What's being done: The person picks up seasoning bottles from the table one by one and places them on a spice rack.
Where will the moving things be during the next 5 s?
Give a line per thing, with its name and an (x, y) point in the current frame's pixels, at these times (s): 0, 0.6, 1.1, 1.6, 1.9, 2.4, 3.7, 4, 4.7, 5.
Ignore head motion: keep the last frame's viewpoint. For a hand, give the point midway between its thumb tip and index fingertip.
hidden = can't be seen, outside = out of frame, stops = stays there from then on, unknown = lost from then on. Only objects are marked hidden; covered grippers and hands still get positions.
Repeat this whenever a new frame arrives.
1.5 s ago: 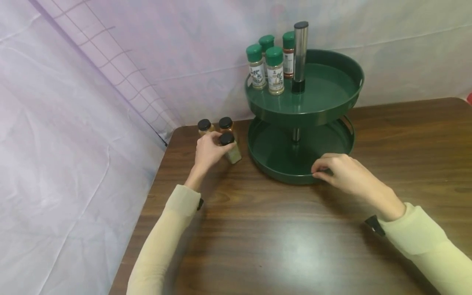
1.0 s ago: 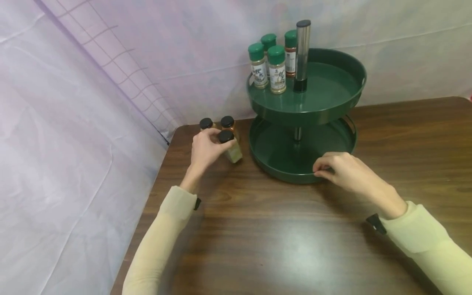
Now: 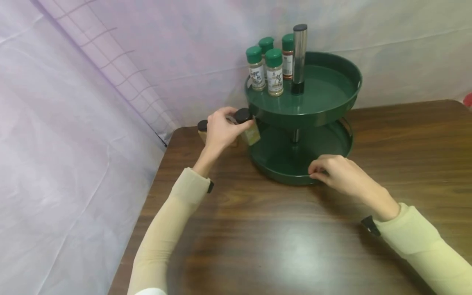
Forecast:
black-capped bottle of pale green seasoning: (248, 127) (260, 128) (264, 128) (268, 128) stops
left hand: (246, 119) (257, 121) (258, 120) (258, 118) (259, 114) (259, 113) (233, 120) (228, 122) (225, 124) (224, 124)
right hand: (308, 177) (305, 177) (303, 177) (303, 176) (303, 177) (303, 177) (307, 176) (315, 173) (322, 174) (322, 174)

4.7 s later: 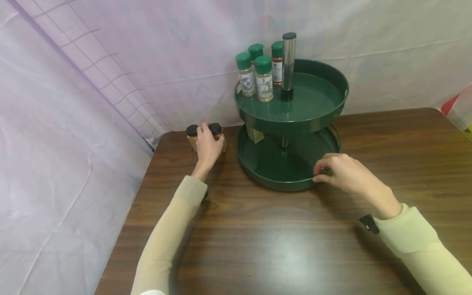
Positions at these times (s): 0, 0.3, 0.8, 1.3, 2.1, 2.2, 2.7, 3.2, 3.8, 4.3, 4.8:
black-capped bottle of orange-red seasoning: (219, 138) (218, 138) (218, 136) (226, 131) (244, 134) (245, 134) (247, 137) stops
left hand: (215, 128) (214, 129) (214, 127) (222, 122) (241, 124) (242, 125) (244, 129) (245, 128) (233, 126) (208, 122) (194, 127)
right hand: (312, 179) (312, 180) (310, 180) (308, 181) (304, 183) (304, 183) (301, 184) (300, 184) (303, 183) (305, 182) (307, 181)

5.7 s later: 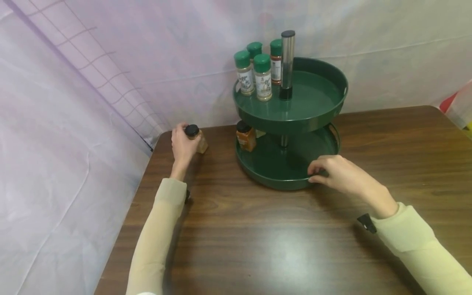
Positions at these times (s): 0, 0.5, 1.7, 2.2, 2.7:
black-capped bottle of yellow-tan seasoning: (197, 139) (197, 136) (235, 134) (245, 140) (247, 144)
left hand: (193, 131) (194, 126) (230, 124) (241, 128) (244, 134)
right hand: (306, 180) (306, 180) (295, 184) stops

